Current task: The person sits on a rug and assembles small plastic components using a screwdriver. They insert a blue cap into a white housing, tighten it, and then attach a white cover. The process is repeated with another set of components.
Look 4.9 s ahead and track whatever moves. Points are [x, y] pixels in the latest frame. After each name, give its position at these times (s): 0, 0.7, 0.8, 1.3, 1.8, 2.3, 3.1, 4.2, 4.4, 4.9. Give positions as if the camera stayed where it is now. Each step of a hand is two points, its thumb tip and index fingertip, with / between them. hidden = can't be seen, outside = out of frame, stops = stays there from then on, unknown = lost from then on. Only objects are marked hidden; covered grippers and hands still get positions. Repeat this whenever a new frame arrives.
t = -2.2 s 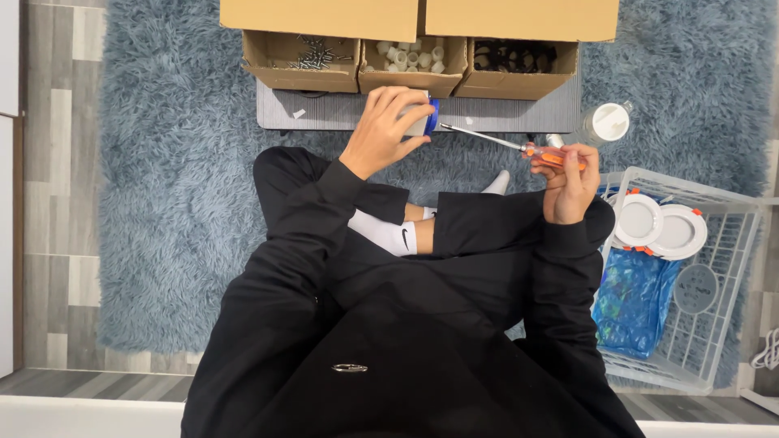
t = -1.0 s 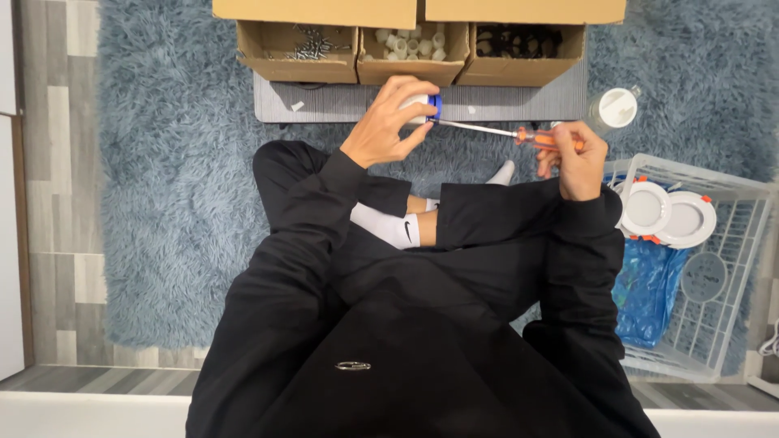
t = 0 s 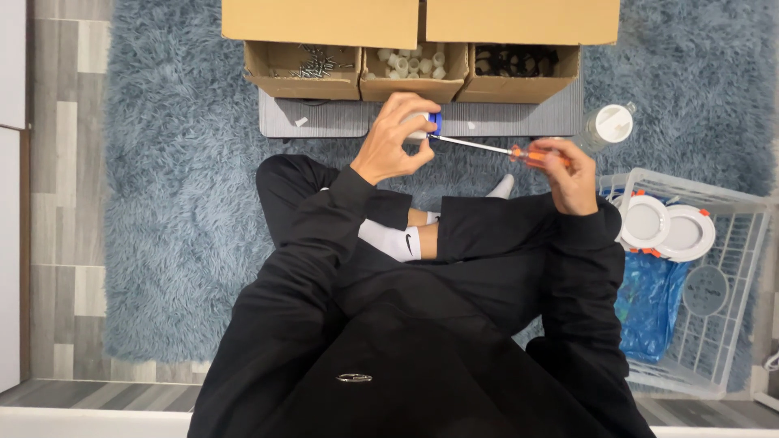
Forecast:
orange-handled screwdriver: [516, 153] [513, 156] [514, 157] [516, 152] [517, 158] [523, 154] [536, 152] [532, 148] [530, 150] [522, 156]
small metal screw: hidden hidden hidden hidden hidden [437, 134] [352, 57] hidden hidden hidden
left hand: [426, 138]/[433, 129] [426, 137]/[432, 129] [425, 137]/[432, 129] [427, 136]/[433, 130] [428, 138]/[431, 131] [435, 132]/[436, 125] [352, 63]/[346, 66] [428, 139]/[436, 104] [427, 145]/[435, 118] [434, 140]/[430, 133]
right hand: [544, 153]/[540, 143] [547, 149]/[534, 147] [541, 154]/[539, 144] [543, 151]/[544, 138] [542, 155]/[535, 152] [545, 159]/[548, 149] [563, 162]/[564, 151] [578, 156]/[571, 145] [577, 156]/[568, 147] [570, 157]/[561, 150]

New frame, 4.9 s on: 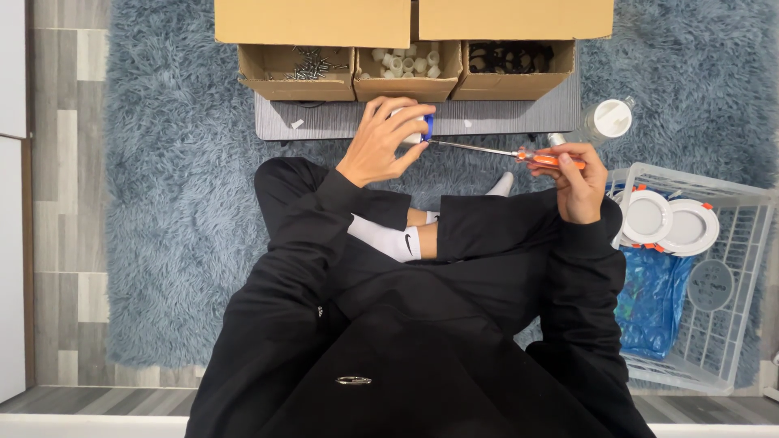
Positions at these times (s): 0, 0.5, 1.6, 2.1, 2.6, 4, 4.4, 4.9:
orange-handled screwdriver: [520, 155] [517, 152] [511, 151] [512, 151] [510, 155] [495, 184] [449, 192] [414, 219]
small metal screw: hidden hidden hidden hidden [426, 141] [378, 99] hidden hidden
left hand: [429, 141]/[425, 134] [429, 140]/[429, 134] [425, 143]/[430, 137] [421, 143]/[427, 135] [422, 144]/[427, 136] [373, 97]/[375, 95] [321, 69]/[311, 75] [419, 150]/[442, 116]
right hand: [567, 155]/[559, 148] [564, 150]/[553, 143] [531, 158]/[533, 145] [526, 160]/[537, 143] [532, 159]/[535, 144] [513, 190]/[510, 178] [465, 201]/[457, 190] [410, 257]/[409, 225]

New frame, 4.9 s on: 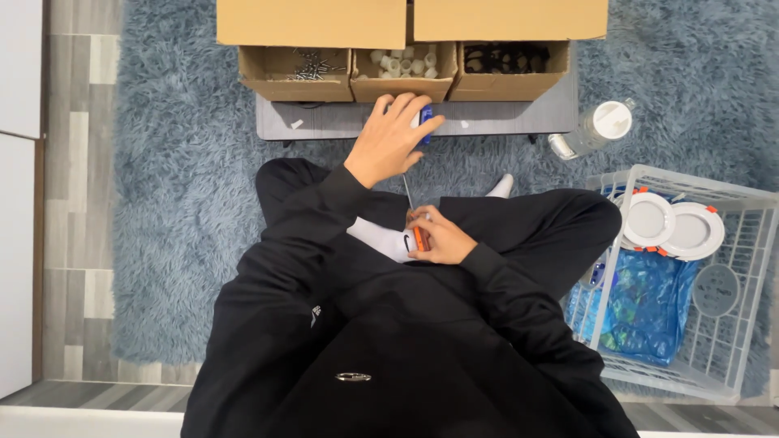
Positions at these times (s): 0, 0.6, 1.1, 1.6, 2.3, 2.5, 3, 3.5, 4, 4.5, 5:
orange-handled screwdriver: [414, 221] [414, 221] [408, 221] [408, 221] [408, 221] [408, 221] [430, 215] [459, 220] [455, 227] [455, 228] [454, 234]
blue lidded socket cap with black core: [426, 123] [418, 122] [419, 175] [405, 198] [360, 199] [354, 195] [357, 192] [353, 195] [363, 199] stops
left hand: [417, 152]/[439, 119] [428, 152]/[437, 113] [436, 201]/[436, 170] [423, 219]/[407, 199] [361, 206]/[359, 181] [345, 195]/[356, 179] [336, 186]/[358, 170] [356, 189]/[353, 179] [373, 196]/[374, 183] [378, 195]/[376, 188] [385, 195]/[381, 189]
right hand: [409, 259]/[409, 227] [406, 246]/[407, 226] [455, 182]/[449, 169] [445, 177]/[441, 174] [511, 87]/[508, 70] [414, 196]/[425, 187] [432, 229]/[431, 209] [465, 235]/[463, 216] [464, 241]/[463, 226] [466, 240]/[465, 226] [467, 242]/[458, 229]

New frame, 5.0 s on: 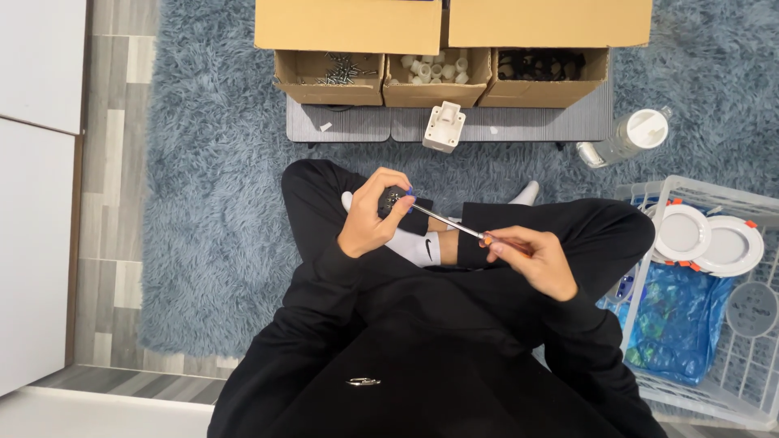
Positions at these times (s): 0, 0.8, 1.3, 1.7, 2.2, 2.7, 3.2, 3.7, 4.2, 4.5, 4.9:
orange-handled screwdriver: [484, 237] [485, 235] [476, 228] [476, 232] [473, 231] [475, 236] [468, 241] [469, 240] [465, 242] [477, 231] [460, 218]
blue lidded socket cap with black core: [393, 201] [394, 200] [393, 192] [396, 193] [393, 189] [391, 189] [384, 187] [386, 187] [384, 187] [374, 184] [393, 196]
left hand: [414, 196]/[409, 189] [416, 194]/[409, 191] [421, 193]/[410, 187] [422, 192]/[412, 183] [417, 191]/[410, 176] [415, 188]/[407, 182] [411, 177]/[398, 177] [413, 179]/[400, 182] [411, 179]/[397, 184] [395, 177]/[383, 176] [416, 207]/[401, 177]
right hand: [495, 244]/[485, 231] [494, 248]/[489, 231] [490, 244]/[489, 229] [496, 246]/[489, 235] [487, 246]/[489, 230] [484, 244]/[486, 225] [478, 250]/[477, 234] [478, 249]/[476, 233] [473, 249]/[463, 241] [484, 240]/[474, 224] [464, 237]/[455, 219]

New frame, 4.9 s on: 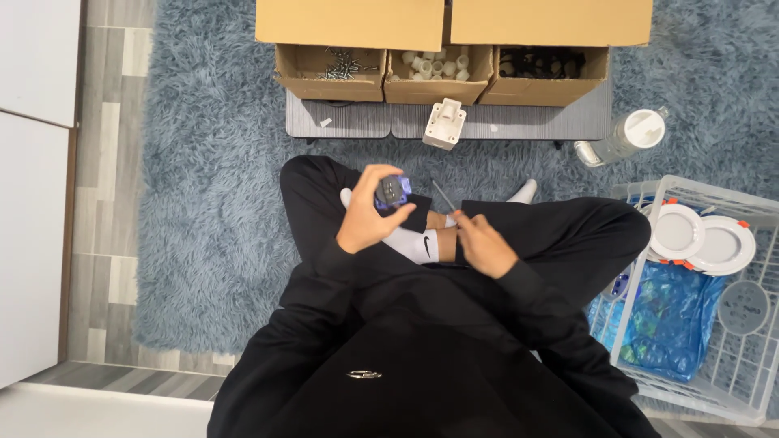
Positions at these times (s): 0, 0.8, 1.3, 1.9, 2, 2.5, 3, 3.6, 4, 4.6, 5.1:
orange-handled screwdriver: [459, 215] [435, 237] stops
blue lidded socket cap with black core: [392, 192] [432, 225] [433, 238] [434, 246] [435, 248] [435, 245] [439, 236] [437, 221] [444, 224] [441, 220] [436, 219]
left hand: [415, 204]/[400, 174] [425, 209]/[450, 207] [422, 210]/[447, 219] [423, 218]/[447, 236] [425, 220]/[449, 244] [419, 215]/[447, 230] [438, 242]/[451, 210] [438, 237]/[440, 198] [443, 242]/[446, 206] [443, 236]/[447, 207] [441, 234]/[443, 203]
right hand: [461, 236]/[452, 218] [427, 245]/[444, 200] [424, 257]/[438, 215] [478, 229]/[449, 231] [481, 222]/[451, 230] [438, 268]/[441, 234] [439, 255]/[452, 213] [454, 233]/[451, 215] [458, 230]/[457, 205] [453, 232]/[456, 199] [446, 232]/[446, 216]

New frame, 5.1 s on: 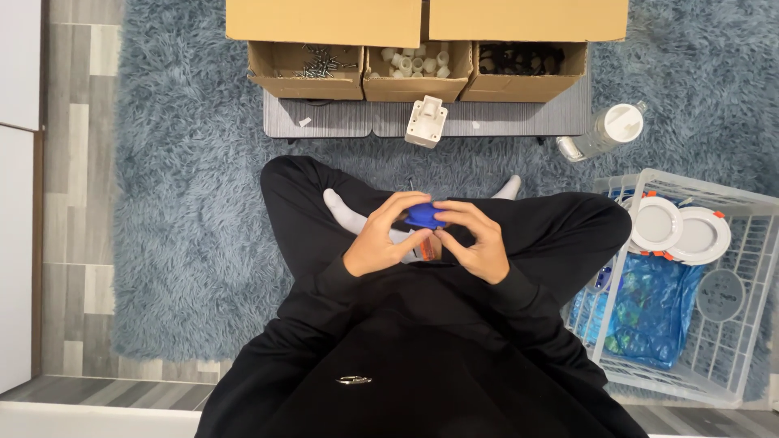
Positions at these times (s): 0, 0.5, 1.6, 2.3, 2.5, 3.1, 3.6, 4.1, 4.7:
left hand: [430, 232]/[431, 201] [414, 208]/[426, 196] [387, 40]/[368, 27] [454, 141]/[415, 96] [441, 140]/[414, 99] [444, 145]/[420, 99] [445, 141]/[420, 110] [450, 140]/[424, 111] [456, 141]/[430, 112]
right hand: [434, 229]/[434, 213] [446, 223]/[448, 186] [447, 210]/[448, 199] [472, 130]/[475, 127] [471, 131]/[471, 126] [441, 115]/[437, 104] [423, 107]/[418, 105] [429, 110]/[425, 107] [441, 108]/[437, 105]

